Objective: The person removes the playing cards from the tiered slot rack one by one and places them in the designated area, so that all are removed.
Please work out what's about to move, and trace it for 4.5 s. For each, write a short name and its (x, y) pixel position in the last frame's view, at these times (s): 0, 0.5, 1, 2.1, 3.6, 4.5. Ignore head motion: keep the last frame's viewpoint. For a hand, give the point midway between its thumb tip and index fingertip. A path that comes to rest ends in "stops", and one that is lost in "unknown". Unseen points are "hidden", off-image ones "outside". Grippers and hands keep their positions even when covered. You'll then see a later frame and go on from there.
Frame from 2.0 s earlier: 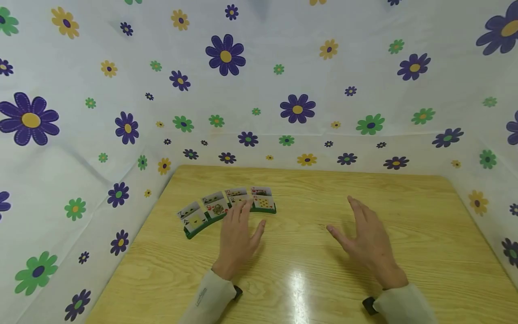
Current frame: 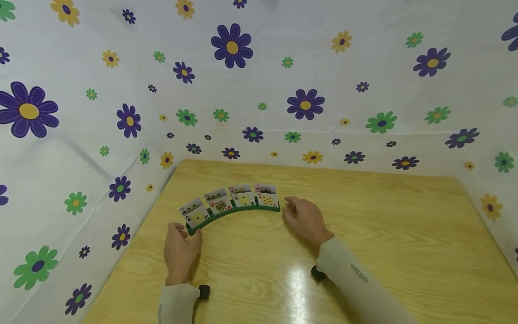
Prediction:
green curved card rack: (231, 210) (231, 210) (233, 210) (263, 206) (309, 210) (322, 213)
eight of diamonds card: (268, 200) (268, 200) (270, 200) (300, 202) (350, 213) (362, 218)
two of spades card: (244, 199) (244, 199) (246, 199) (276, 197) (323, 204) (336, 208)
queen of hearts card: (221, 205) (221, 205) (223, 204) (252, 198) (296, 201) (308, 204)
black ace card: (197, 217) (197, 217) (199, 216) (228, 205) (272, 204) (282, 206)
jack of hearts card: (265, 189) (265, 189) (268, 189) (300, 191) (353, 202) (366, 206)
left hand: (195, 227) (194, 226) (197, 223) (225, 212) (265, 210) (274, 213)
right hand: (284, 203) (277, 203) (279, 205) (308, 208) (355, 221) (368, 225)

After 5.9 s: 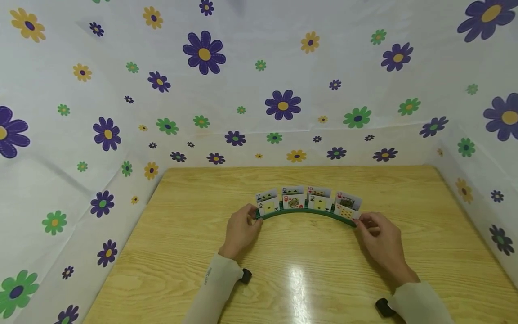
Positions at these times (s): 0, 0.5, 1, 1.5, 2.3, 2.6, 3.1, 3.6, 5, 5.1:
eight of diamonds card: (346, 214) (317, 229) (288, 244) (282, 248) stops
two of spades card: (320, 203) (320, 203) (320, 203) (320, 203) (320, 203) (320, 203) (320, 203) (319, 203) (318, 210) (318, 215)
right hand: (355, 220) (327, 234) (298, 247) (294, 253) (294, 257) (294, 254) (307, 229) (329, 201) (329, 206) (329, 210)

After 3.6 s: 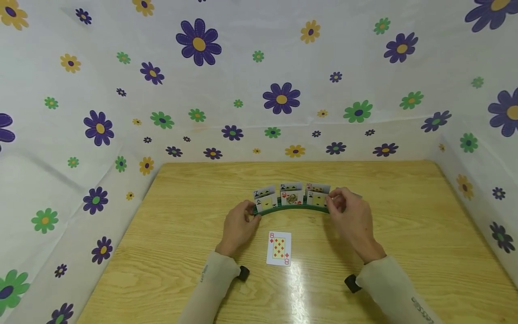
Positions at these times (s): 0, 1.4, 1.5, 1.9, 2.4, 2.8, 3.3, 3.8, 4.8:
two of spades card: (318, 200) (317, 207) (316, 212) (316, 225) (312, 240) (309, 246) (306, 249) stops
right hand: (328, 198) (328, 203) (328, 207) (330, 216) (323, 225) (318, 229) (315, 232) stops

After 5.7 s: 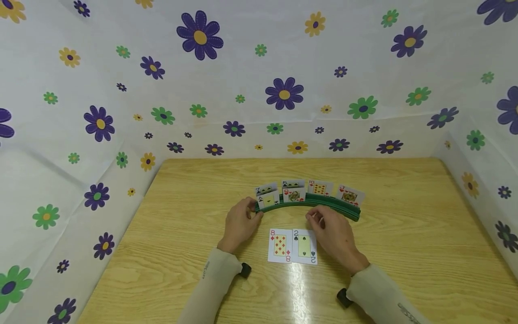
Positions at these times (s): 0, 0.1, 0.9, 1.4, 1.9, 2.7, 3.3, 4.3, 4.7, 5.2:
queen of hearts card: (295, 195) (295, 195) (295, 198) (296, 199) (301, 201) (327, 220) (333, 240) (331, 250) stops
right hand: (308, 215) (306, 211) (303, 193) (305, 196) (313, 198) (336, 210) (340, 221) (336, 232) stops

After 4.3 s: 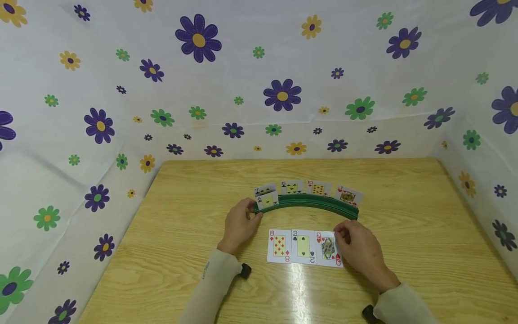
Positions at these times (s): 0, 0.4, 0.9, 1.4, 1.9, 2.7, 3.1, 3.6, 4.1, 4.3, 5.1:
black ace card: (267, 201) (267, 201) (267, 201) (267, 201) (267, 201) (268, 201) (268, 202) (271, 202) (276, 205) (282, 207) (307, 217)
right hand: (335, 232) (335, 232) (335, 231) (323, 221) (303, 208) (278, 193) (275, 196) (279, 196) (286, 200) (292, 201) (319, 209)

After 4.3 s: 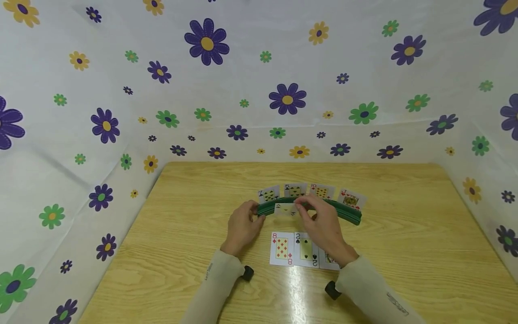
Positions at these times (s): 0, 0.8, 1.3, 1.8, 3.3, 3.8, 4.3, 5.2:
black ace card: (285, 210) (311, 220) (324, 230) (334, 238) (358, 253) stops
right hand: (296, 204) (322, 212) (334, 217) (342, 220) (363, 235) (364, 234) (364, 235) (365, 206)

